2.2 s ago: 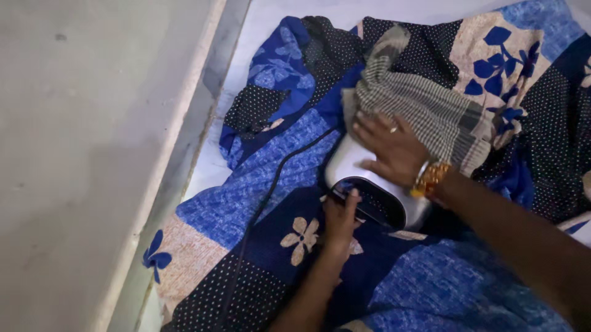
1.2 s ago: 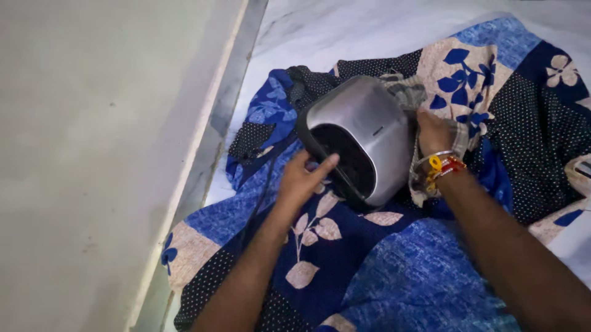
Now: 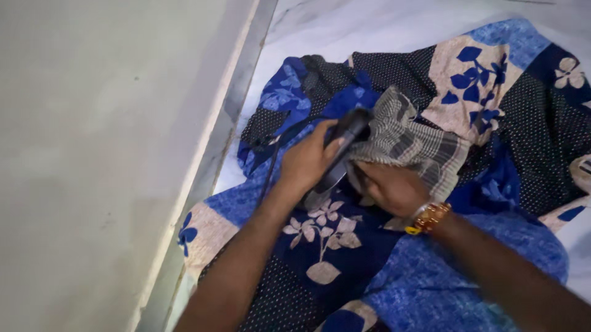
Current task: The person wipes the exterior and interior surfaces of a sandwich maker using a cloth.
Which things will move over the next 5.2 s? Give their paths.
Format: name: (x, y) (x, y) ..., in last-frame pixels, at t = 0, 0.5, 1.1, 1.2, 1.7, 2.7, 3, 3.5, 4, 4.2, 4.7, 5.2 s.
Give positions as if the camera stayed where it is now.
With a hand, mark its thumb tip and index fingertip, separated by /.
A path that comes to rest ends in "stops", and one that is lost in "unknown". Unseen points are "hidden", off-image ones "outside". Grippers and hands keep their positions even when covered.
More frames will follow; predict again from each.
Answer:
grey checked cloth: (406, 149) (381, 169) (379, 178) (378, 175) (378, 161) (370, 171) (380, 168) (373, 191) (375, 186) stops
right hand: (368, 173)/(359, 151) (324, 220)/(319, 179) (315, 218)/(314, 172) (331, 206)/(324, 165) (343, 197)/(330, 162) (352, 196)/(347, 154) (332, 204)/(333, 160) (285, 231)/(313, 180) (296, 211)/(313, 172) (324, 202)/(319, 183) (320, 198)/(318, 187) (327, 203)/(323, 178)

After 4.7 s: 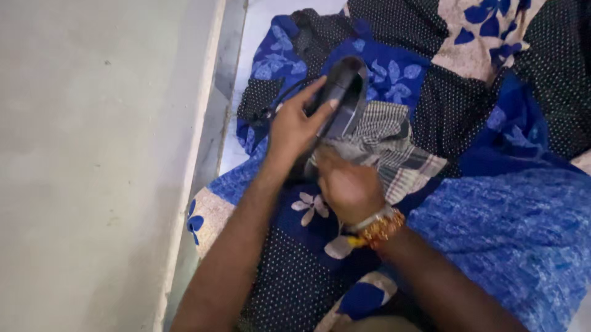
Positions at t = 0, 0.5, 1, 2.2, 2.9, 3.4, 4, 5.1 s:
grey checked cloth: (380, 149) (380, 148) (380, 145) (388, 142) (380, 156) (389, 150) (383, 155) (391, 140)
left hand: (338, 102)/(323, 73) (338, 106)/(325, 80) (339, 104)/(326, 79) (335, 108)/(326, 80) (332, 98)/(330, 78) (332, 95)/(328, 79) (331, 99)/(327, 83) (340, 118)/(331, 85)
right hand: (322, 172)/(319, 160) (329, 177)/(322, 151) (329, 179)/(319, 152) (340, 178)/(320, 144) (312, 196)/(322, 155) (357, 143)/(346, 143) (333, 144)/(323, 143) (329, 161)/(326, 145)

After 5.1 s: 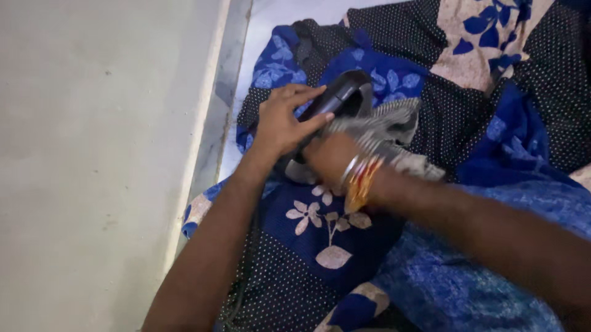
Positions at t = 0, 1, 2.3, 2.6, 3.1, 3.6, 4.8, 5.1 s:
silver and black sandwich maker: (328, 123) (317, 116) (321, 114) (324, 112) (323, 112) (325, 111) (321, 113) (317, 110)
grey checked cloth: (383, 143) (374, 141) (367, 156) (369, 154) (368, 156) (367, 153) (372, 142) (364, 146)
left hand: (331, 120)/(322, 88) (315, 103)/(308, 73) (326, 112)/(316, 78) (328, 113)/(317, 78) (327, 112)/(316, 80) (328, 110)/(316, 77) (330, 105)/(317, 70) (328, 105)/(316, 73)
right hand: (322, 163)/(319, 148) (290, 194)/(287, 131) (346, 131)/(306, 127) (362, 145)/(322, 142) (338, 116)/(293, 123) (312, 173)/(305, 151) (309, 191)/(312, 133) (322, 161)/(326, 108)

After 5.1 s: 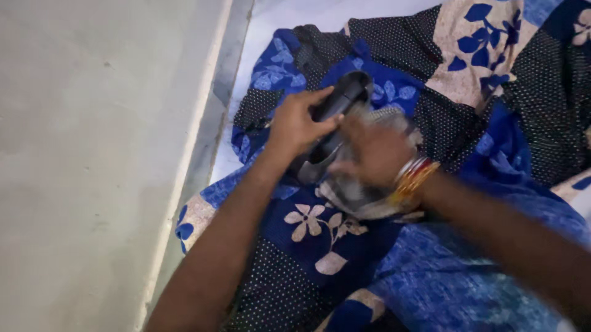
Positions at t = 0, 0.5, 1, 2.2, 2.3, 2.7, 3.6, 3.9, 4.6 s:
silver and black sandwich maker: (331, 126) (336, 129) (335, 129) (356, 138) (356, 137) (356, 136) (348, 134) (342, 130) (338, 135)
grey checked cloth: (374, 164) (379, 163) (379, 170) (588, 199) outside (514, 194) (448, 164) (454, 174) (461, 133)
left hand: (342, 122)/(333, 90) (342, 125)/(333, 93) (345, 124)/(334, 93) (348, 114)/(351, 111) (341, 116)/(350, 112) (324, 121)/(343, 113) (327, 111)/(324, 92) (324, 111)/(318, 95) (330, 113)/(319, 103)
right hand: (332, 176)/(339, 124) (321, 200)/(328, 165) (327, 203)/(328, 155) unknown

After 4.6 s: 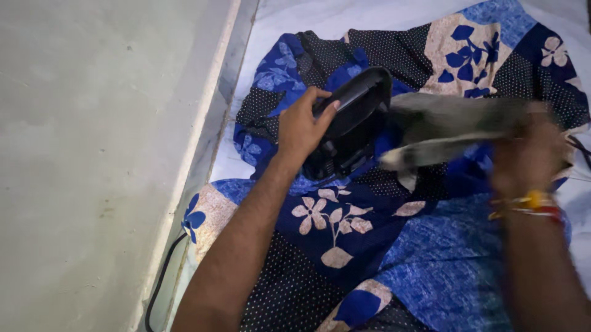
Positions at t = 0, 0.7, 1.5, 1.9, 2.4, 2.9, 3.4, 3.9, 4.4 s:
silver and black sandwich maker: (344, 124) (348, 120) (360, 122) (354, 127) (359, 123) (360, 125) (363, 124) (363, 127) (360, 124)
grey checked cloth: (448, 127) (387, 130) (394, 161) (400, 140) (387, 148) (389, 155) (381, 155) (417, 132) (394, 142)
left hand: (338, 104)/(327, 95) (339, 108)/(331, 97) (338, 109)/(338, 98) (343, 112)/(341, 101) (358, 123)/(346, 98) (357, 125)/(344, 102) (357, 127)/(345, 103) (358, 130)/(346, 106) (355, 123)/(341, 103)
right hand: (520, 111)/(503, 114) (357, 157)/(355, 146) (308, 178)/(321, 138) (387, 152)/(384, 119) (396, 143)/(386, 119) (410, 161)/(405, 126) (395, 149)/(390, 126) (423, 158)/(429, 99) (362, 170)/(379, 111)

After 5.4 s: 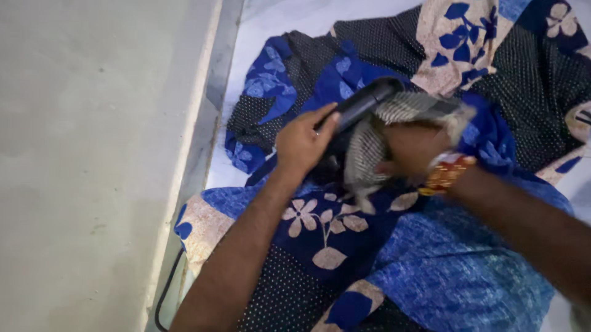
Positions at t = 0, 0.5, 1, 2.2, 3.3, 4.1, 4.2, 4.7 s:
silver and black sandwich maker: (351, 127) (356, 126) (361, 120) (354, 113) (360, 119) (363, 124) (367, 125) (361, 121)
grey checked cloth: (397, 134) (390, 143) (380, 163) (363, 159) (376, 162) (380, 163) (385, 165) (373, 166)
left hand: (335, 116)/(332, 104) (334, 116)/(337, 107) (333, 110)/(336, 104) (323, 104)/(327, 101) (336, 113)/(339, 107) (341, 119)/(341, 110) (340, 119)/(342, 110) (336, 111)/(338, 103)
right hand: (366, 175)/(365, 114) (376, 162)/(377, 132) (313, 184)/(326, 138) (311, 202)/(322, 154) (313, 210)/(323, 205) (320, 193)/(333, 192) (325, 174)/(333, 175) (327, 208)/(339, 196)

